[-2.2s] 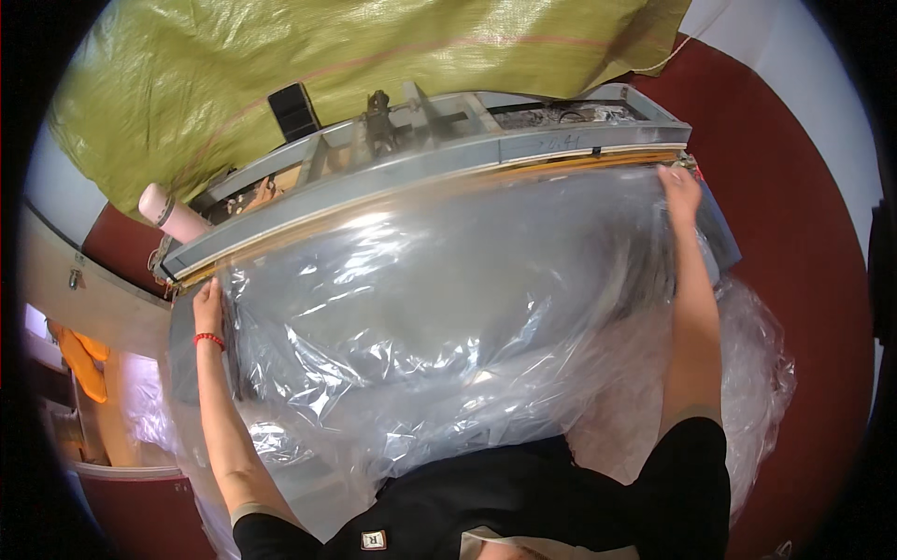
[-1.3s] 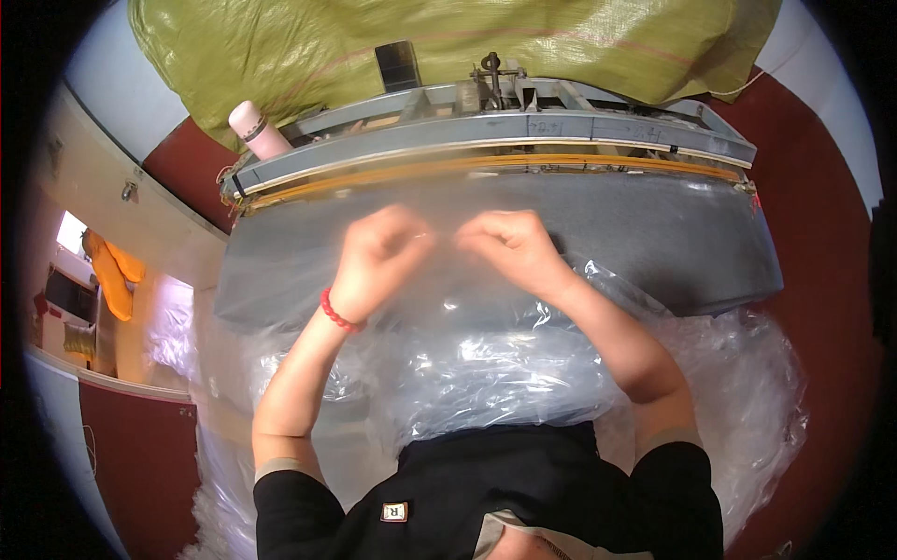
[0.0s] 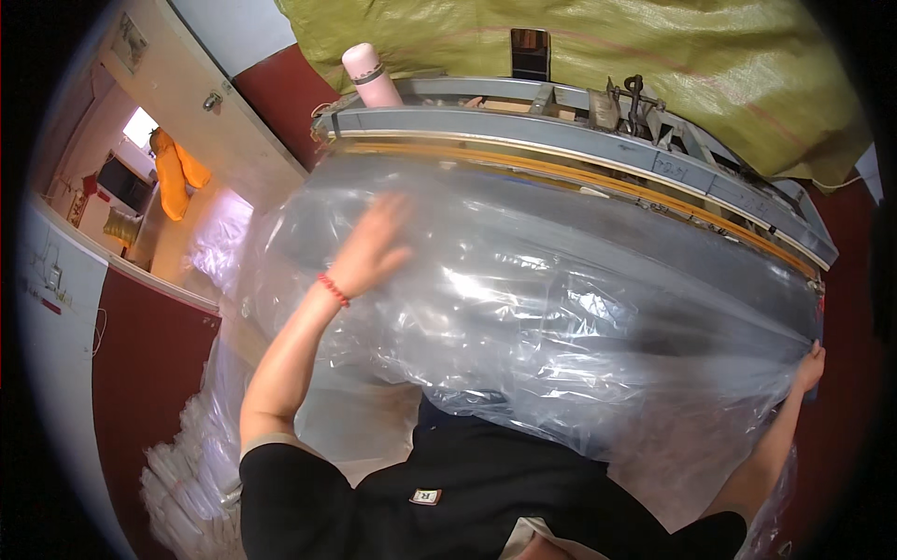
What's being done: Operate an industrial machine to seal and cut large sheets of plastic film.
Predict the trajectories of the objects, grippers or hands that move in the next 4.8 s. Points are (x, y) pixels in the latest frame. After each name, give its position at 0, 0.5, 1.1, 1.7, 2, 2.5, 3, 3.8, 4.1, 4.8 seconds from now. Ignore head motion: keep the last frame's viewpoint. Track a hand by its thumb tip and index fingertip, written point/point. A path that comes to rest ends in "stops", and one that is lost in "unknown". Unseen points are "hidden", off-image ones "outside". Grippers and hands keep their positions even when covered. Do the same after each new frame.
clear plastic film sheet: (519, 315) (534, 321) (553, 325) (609, 307) (612, 288) (610, 293) (573, 298) (558, 346) (571, 348) (566, 324)
left hand: (390, 242)/(390, 211) (436, 222)/(438, 204) (441, 197)/(436, 189) (378, 156)/(379, 164) (377, 146)/(377, 156) (376, 148)/(377, 151) (328, 172)/(324, 171) (396, 299)/(398, 257) (442, 339)/(460, 319) (401, 231)/(386, 205)
right hand: (818, 340)/(816, 346) (820, 348)/(817, 354) (829, 380)/(824, 375) (818, 297)/(819, 298) (802, 264)/(800, 268) (810, 274)/(809, 275) (655, 195)/(663, 184) (795, 345)/(795, 347) stops

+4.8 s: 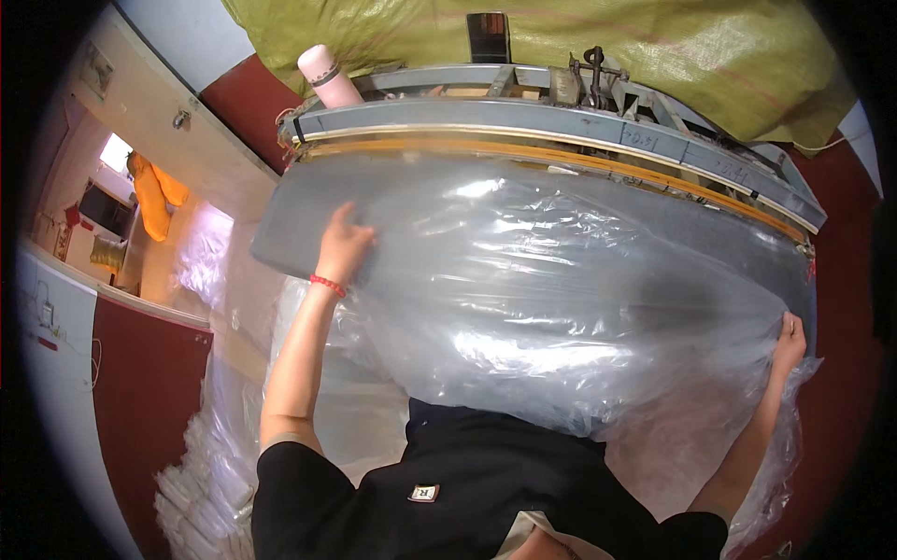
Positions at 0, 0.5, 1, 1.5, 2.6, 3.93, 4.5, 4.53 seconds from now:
clear plastic film sheet: (547, 308) (547, 309) (552, 322) (570, 302) (570, 288) (517, 337) (489, 295) (490, 294)
left hand: (372, 229)/(356, 204) (374, 219)/(368, 192) (439, 215)/(431, 196) (412, 160)/(409, 163) (372, 196)/(359, 191) (374, 338)/(377, 337) (320, 202)/(298, 184) (322, 199)/(301, 183)
right hand: (790, 315)/(790, 314) (790, 317)/(790, 316) (802, 359)/(800, 356) (811, 317)/(809, 314) (778, 238)/(778, 241) (722, 202)/(716, 198) (808, 307)/(810, 314) (809, 308)/(811, 315)

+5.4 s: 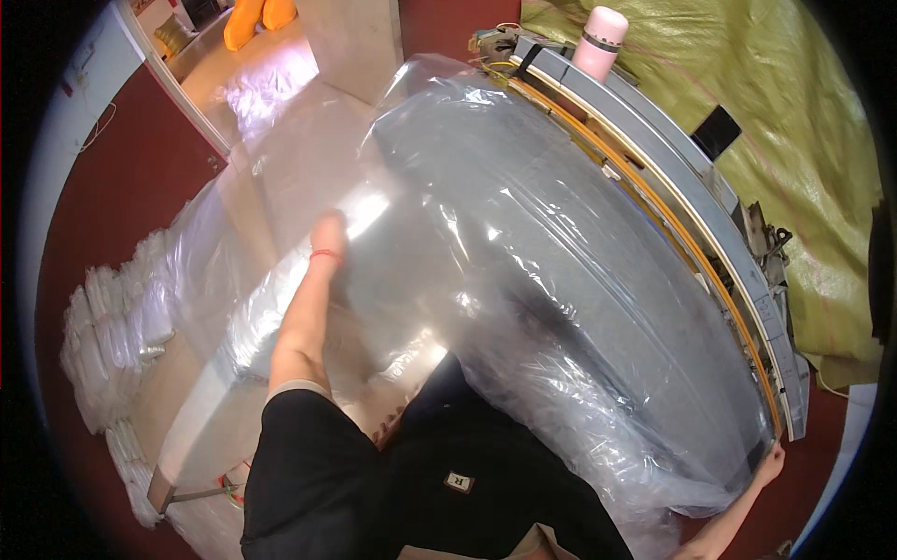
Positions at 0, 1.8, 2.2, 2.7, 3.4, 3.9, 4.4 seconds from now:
clear plastic film sheet: (491, 280) (561, 282) (661, 373) (679, 413) (671, 444) (664, 428) (613, 376)
left hand: (339, 217)/(338, 216) (245, 305)/(251, 279) (641, 336)/(680, 302) (733, 394)/(730, 390) (664, 355)/(662, 350) (651, 336)/(650, 334) (610, 231)/(614, 223)
right hand: (777, 446)/(776, 449) (730, 347)/(724, 327) (706, 416)/(717, 401) (721, 442)/(741, 427) (739, 486)/(736, 491) (741, 486)/(739, 492) (747, 498)/(745, 498)

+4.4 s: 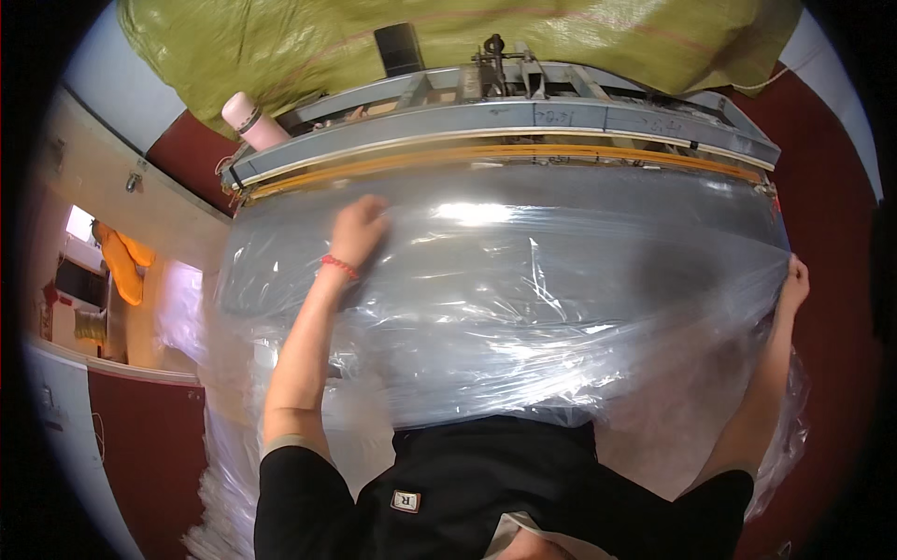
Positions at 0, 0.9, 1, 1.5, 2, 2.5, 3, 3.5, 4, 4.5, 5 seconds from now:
clear plastic film sheet: (505, 308) (505, 272) (504, 265) (505, 266) (449, 285) (458, 300) (482, 305) (482, 300) (482, 301) (481, 298) (491, 301)
left hand: (384, 218)/(383, 208) (288, 189)/(293, 194) (290, 183)/(294, 190) (275, 190)/(280, 192) (254, 218)/(251, 216) (299, 286)/(286, 267) (346, 273)/(331, 241) (320, 236)/(316, 236) (299, 232)/(289, 220) (343, 244)/(331, 215) (365, 246)/(351, 212)
right hand: (793, 257)/(792, 258) (726, 170)/(725, 171) (721, 163)/(720, 166) (735, 171)/(741, 175) (551, 138)/(559, 122) (718, 229)/(720, 233) (762, 250)/(765, 255) (764, 250)/(768, 255) (762, 250)/(766, 256) (764, 252)/(767, 258) (771, 270)/(772, 275)

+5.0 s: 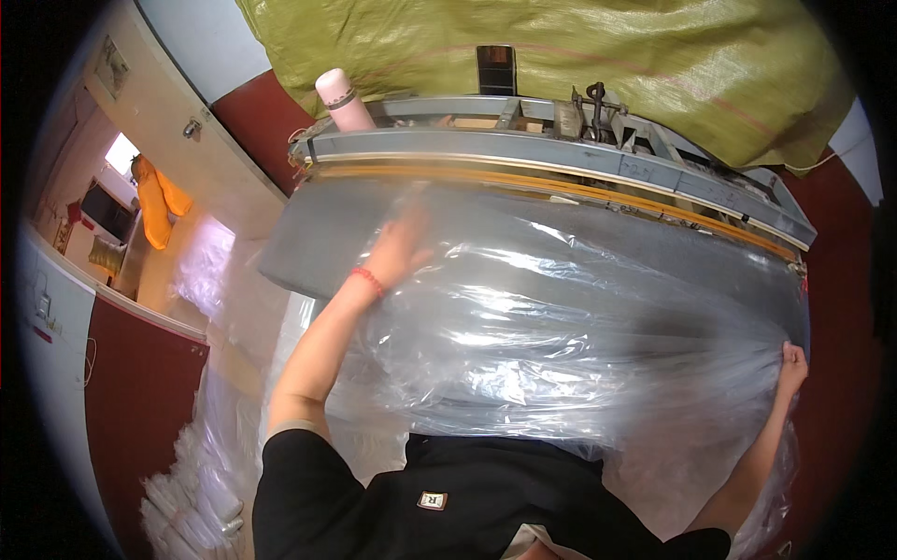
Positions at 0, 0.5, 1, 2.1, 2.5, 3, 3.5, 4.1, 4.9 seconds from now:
clear plastic film sheet: (540, 329) (541, 328) (547, 334) (556, 307) (562, 293) (587, 306) (581, 372) (512, 332) (511, 349)
left hand: (434, 250)/(426, 214) (413, 206)/(411, 194) (431, 234)/(422, 208) (341, 178)/(343, 183) (340, 171)/(343, 179) (345, 184)/(346, 185) (479, 421)/(485, 410) (271, 247)/(272, 234) (534, 211)/(526, 208)
right hand: (789, 347)/(789, 352) (791, 347)/(790, 354) (792, 349)/(791, 356) (769, 250)/(768, 254) (768, 244)/(769, 251) (796, 298)/(805, 299) (791, 380)/(795, 375) (655, 193)/(646, 161) (549, 212)/(540, 180)

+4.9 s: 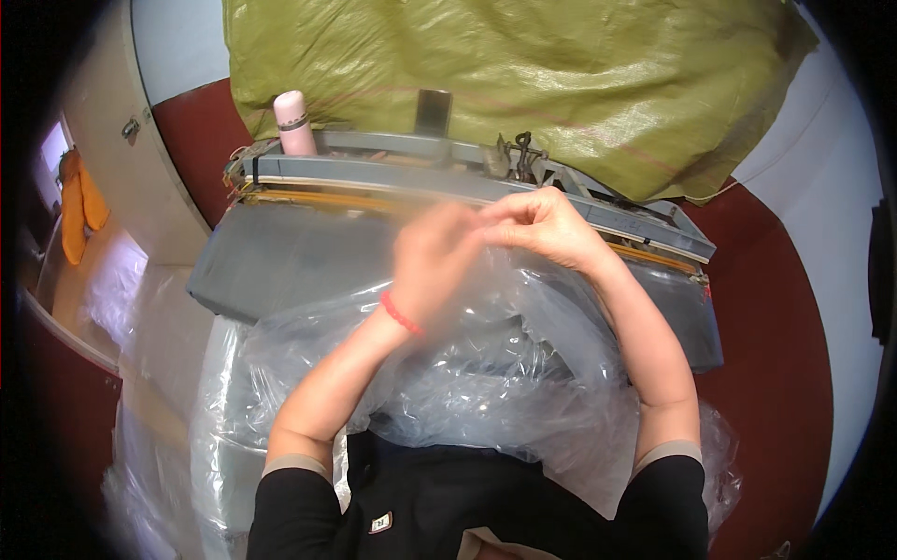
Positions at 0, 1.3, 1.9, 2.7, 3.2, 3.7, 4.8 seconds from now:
clear plastic film sheet: (462, 350) (474, 349) (549, 356) (545, 351) (494, 382) (458, 356) (507, 334)
left hand: (478, 233)/(472, 230) (251, 220)/(243, 212) (311, 199)/(309, 197) (633, 439)/(641, 433) (157, 280)/(149, 254) (379, 323)/(376, 281) (311, 225)/(312, 227)
right hand: (492, 233)/(483, 208) (718, 329)/(720, 331) (705, 318)/(704, 326) (710, 320)/(708, 326) (716, 326)/(716, 326) (716, 326)/(716, 331) (723, 296)/(720, 300)

